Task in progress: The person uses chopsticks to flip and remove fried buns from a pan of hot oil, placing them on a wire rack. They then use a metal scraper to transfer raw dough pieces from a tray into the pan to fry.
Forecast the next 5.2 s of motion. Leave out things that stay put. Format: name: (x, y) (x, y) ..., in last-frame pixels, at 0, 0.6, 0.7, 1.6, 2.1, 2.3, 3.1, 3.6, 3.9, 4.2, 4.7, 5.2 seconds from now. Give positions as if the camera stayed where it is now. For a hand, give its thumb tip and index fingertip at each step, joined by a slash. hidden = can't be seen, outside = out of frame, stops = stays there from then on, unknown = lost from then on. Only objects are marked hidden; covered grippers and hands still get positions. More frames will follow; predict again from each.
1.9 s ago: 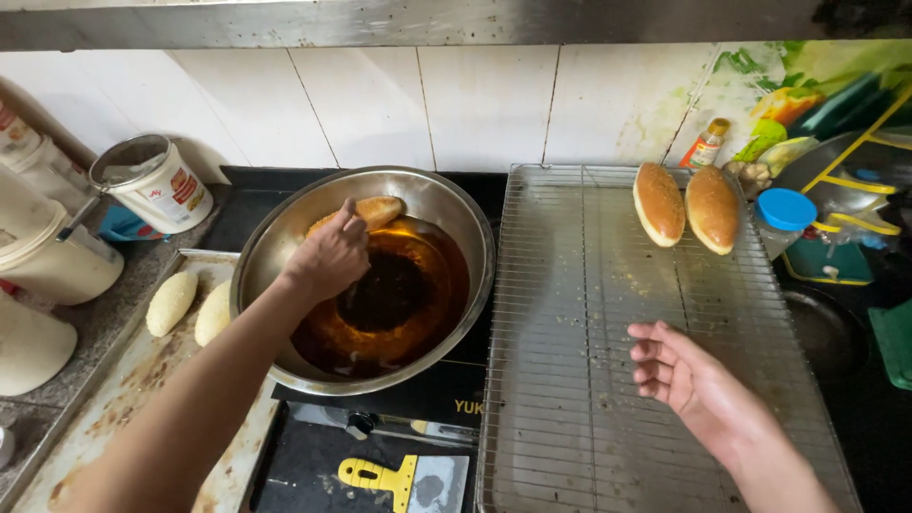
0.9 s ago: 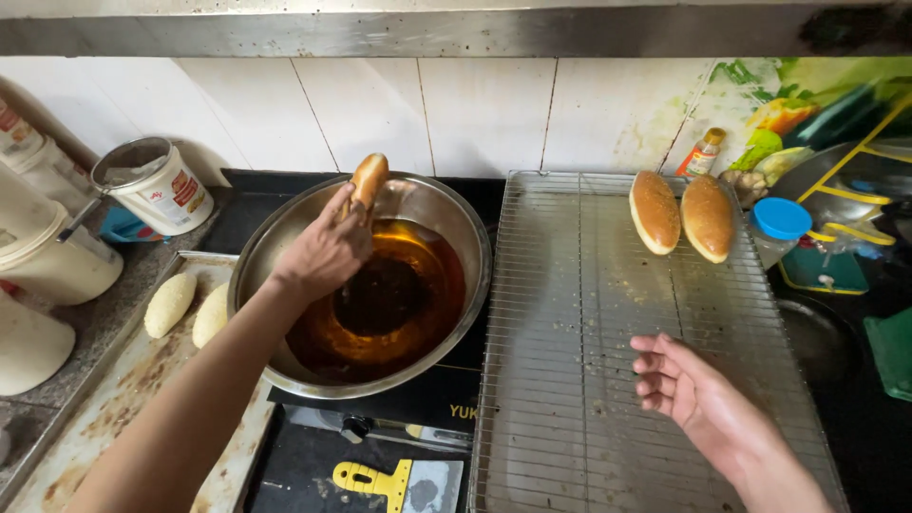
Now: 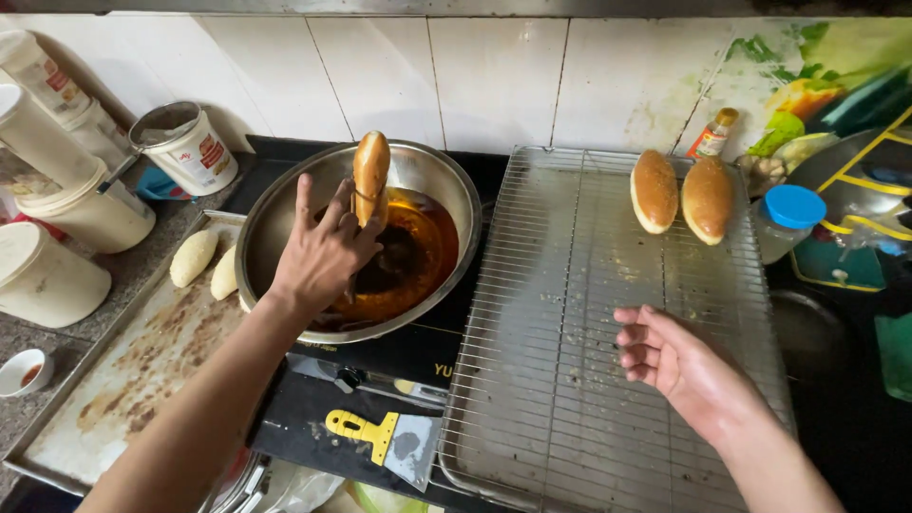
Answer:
golden fried bun: (370, 177) (376, 178) (377, 178) (378, 176) (381, 165) (413, 124) (590, 188) (597, 186) (617, 185) (617, 185) (602, 193) (610, 190)
wooden chopstick: (351, 264) (359, 262) (360, 262) (364, 259) (370, 251) (395, 206) (632, 214) (688, 201) (596, 210) (558, 274) (561, 254) (587, 254)
wooden chopstick: (361, 242) (368, 248) (369, 248) (373, 247) (377, 239) (406, 214) (640, 213) (693, 197) (597, 216) (547, 283) (550, 267) (580, 267)
left hand: (378, 250)/(389, 200) (386, 255)/(397, 203) (387, 254)/(397, 201) (392, 250)/(400, 204) (386, 243)/(400, 192) (398, 225)/(420, 198) (644, 215)/(626, 210) (704, 206)/(662, 201) (631, 196)/(599, 224) (573, 265)/(559, 290) (568, 245)/(566, 268) (601, 246)/(594, 279)
right hand: (645, 312)/(615, 318) (661, 315)/(632, 322) (663, 315)/(634, 322) (673, 312)/(643, 321) (674, 310)/(643, 317) (692, 310)/(658, 316) (815, 375)/(773, 373) (803, 375)/(760, 372) (778, 343)/(737, 343) (747, 331)/(712, 334) (766, 343)/(731, 345) (769, 337)/(731, 341)

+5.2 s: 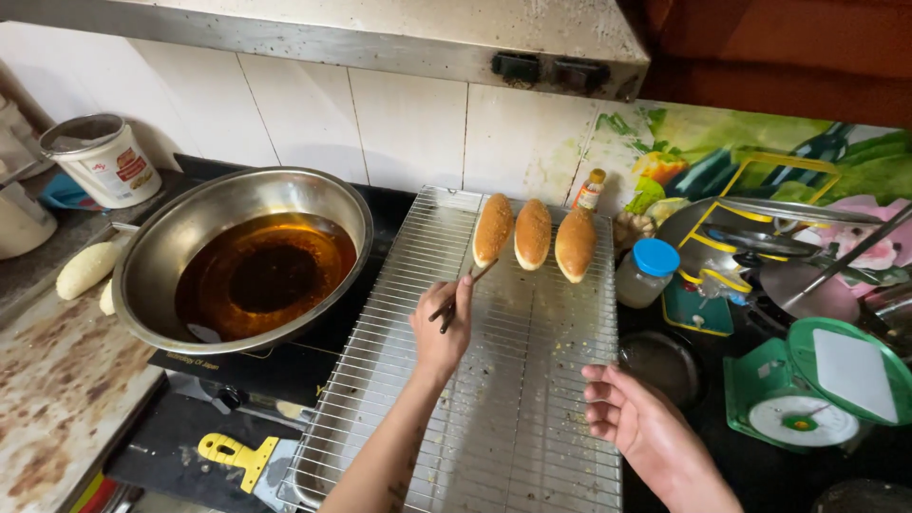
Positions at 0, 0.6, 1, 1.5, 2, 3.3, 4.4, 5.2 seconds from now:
wooden chopstick: (462, 286) (437, 409) (409, 490) (404, 503) (404, 503) (404, 503) hidden hidden
wooden chopstick: (455, 298) (445, 410) (414, 494) (407, 505) (407, 505) (407, 505) hidden hidden
metal scraper with yellow handle: (261, 465) (261, 465) (261, 465) (261, 465) (261, 465) (266, 473) outside (41, 261)
oval raw dough piece: (87, 269) (87, 269) (87, 269) (87, 269) (87, 269) (87, 269) (87, 269) (109, 271)
left hand: (470, 279)/(468, 310) (446, 461)/(447, 423) outside/(420, 496) outside/(404, 492) outside/(49, 512) (260, 475)/(274, 456) outside (44, 255)/(50, 256)
right hand: (612, 369)/(585, 374) (578, 380)/(554, 378) (543, 483)/(523, 469) outside outside (274, 509)/(276, 509) (97, 252)/(117, 258) (96, 251)/(151, 252)

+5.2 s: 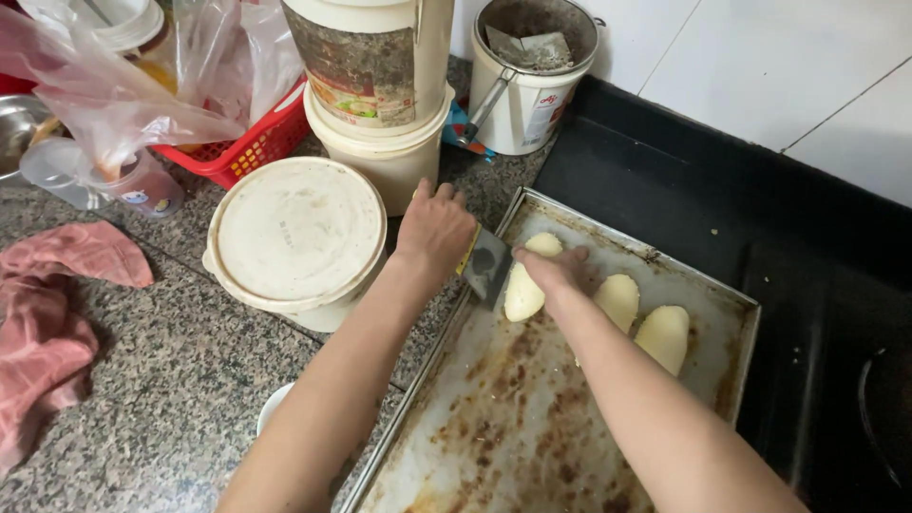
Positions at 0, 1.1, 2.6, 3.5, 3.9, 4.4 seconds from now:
metal scraper with yellow handle: (465, 252) (488, 254) (591, 376) (558, 393) (543, 384) (513, 345)
oval raw dough piece: (530, 276) (540, 281) outside outside outside outside
left hand: (448, 232)/(450, 233) (472, 238)/(471, 237) (536, 378)/(561, 338) (511, 405)/(525, 362) (501, 396)/(512, 356) (472, 360)/(482, 319)
right hand: (517, 243)/(572, 253) (523, 262)/(574, 269) outside outside outside outside

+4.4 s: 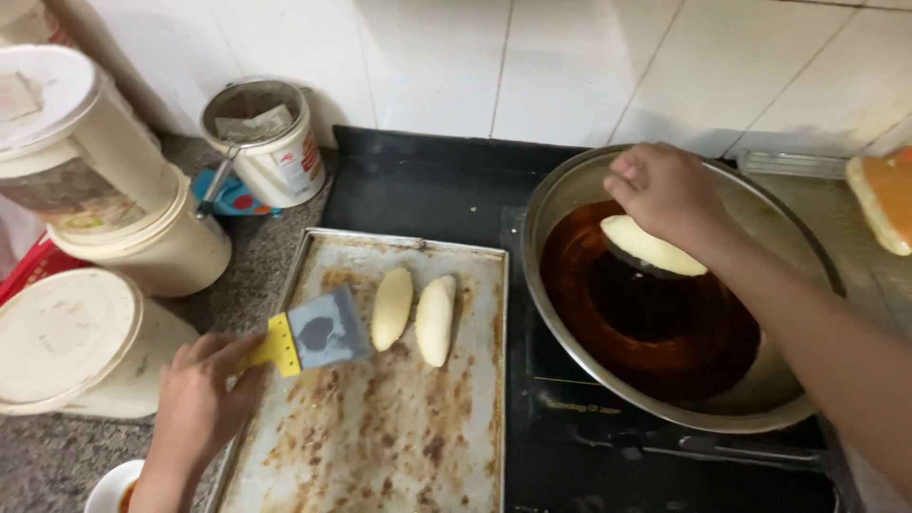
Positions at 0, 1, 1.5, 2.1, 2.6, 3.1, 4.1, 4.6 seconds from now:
metal scraper with yellow handle: (285, 345) (337, 299) (344, 298) (333, 300) (306, 285) (329, 335) (332, 377) (315, 351)
oval raw dough piece: (390, 308) (396, 305) (400, 306) (394, 302) (395, 270) (635, 248) (612, 297) (603, 304)
left hand: (262, 370)/(262, 336) (315, 293)/(318, 292) (321, 295)/(324, 291) (307, 301)/(312, 306) (280, 312)/(292, 280) (304, 359)/(311, 322) (309, 402)/(311, 362) (292, 377)/(300, 346)
right hand: (610, 181)/(616, 177) (385, 286)/(426, 271) (393, 296)/(431, 271) (383, 292)/(418, 274) (383, 269)/(427, 216) (625, 249)/(640, 172) (591, 305)/(600, 233) (531, 224)/(538, 208)

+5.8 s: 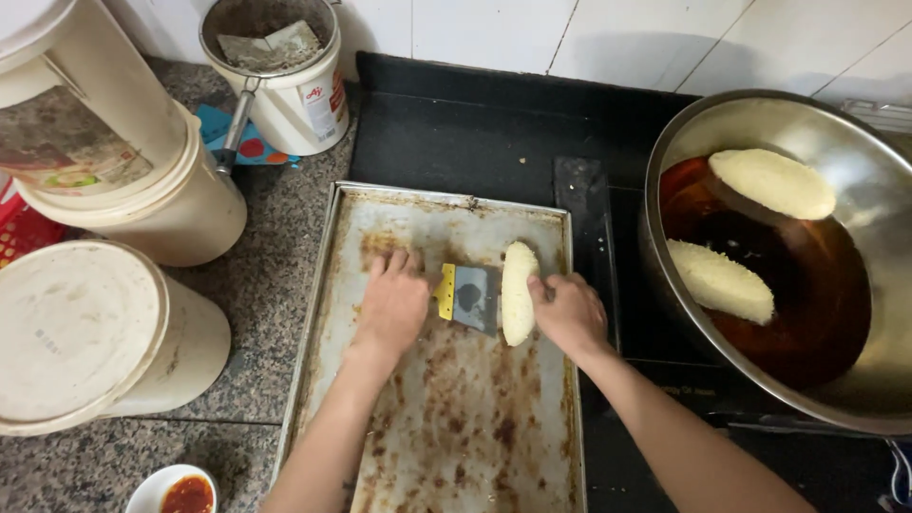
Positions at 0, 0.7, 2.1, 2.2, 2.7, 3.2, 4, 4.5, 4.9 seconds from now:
metal scraper with yellow handle: (446, 292) (464, 288) (472, 394) (474, 402) (480, 426) (469, 429) (579, 492) (702, 506) (697, 466)
oval raw dough piece: (519, 292) (522, 291) (851, 228) (823, 238) (759, 253) (742, 252) (757, 257) stops
left hand: (423, 291)/(427, 292) (439, 289)/(440, 285) (436, 423)/(446, 378) (437, 434)/(448, 387) (446, 463)/(454, 414) (439, 466)/(445, 417) outside/(559, 479) (678, 512)/(691, 484) (673, 484)/(686, 448)
right hand: (531, 277)/(543, 289) (508, 283)/(546, 270) (829, 237)/(842, 151) (802, 243)/(807, 169) (745, 260)/(730, 212) (734, 264)/(732, 209) (889, 234)/(872, 226) outside outside

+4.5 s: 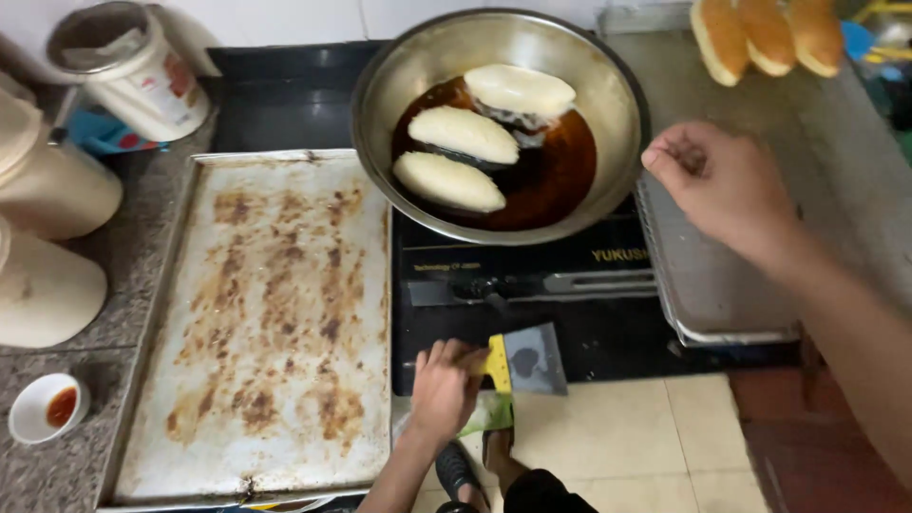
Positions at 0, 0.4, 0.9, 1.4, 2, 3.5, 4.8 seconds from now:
wooden chopstick: hidden (820, 331) (820, 331) (859, 298) hidden (358, 133) (406, 120)
wooden chopstick: hidden (825, 331) (825, 331) (868, 295) (725, 103) (576, 83) (549, 89)
metal scraper with yellow handle: (497, 363) (516, 342) stops
oval raw dough piece: (449, 182) (449, 182) (449, 182) (449, 182) (449, 182) (442, 173) (450, 156)
left hand: (476, 371)/(490, 348) (496, 359)/(509, 329) (711, 388)/(743, 362) (883, 351)/(888, 339) (615, 164)/(602, 157) (357, 93)/(355, 124) (403, 90)/(400, 106)
right hand: (652, 155)/(655, 160) (786, 245)/(786, 250) outside/(899, 264) (900, 279)/(869, 264) (742, 108)/(739, 100) (598, 73)/(579, 75) (560, 84)/(543, 86)

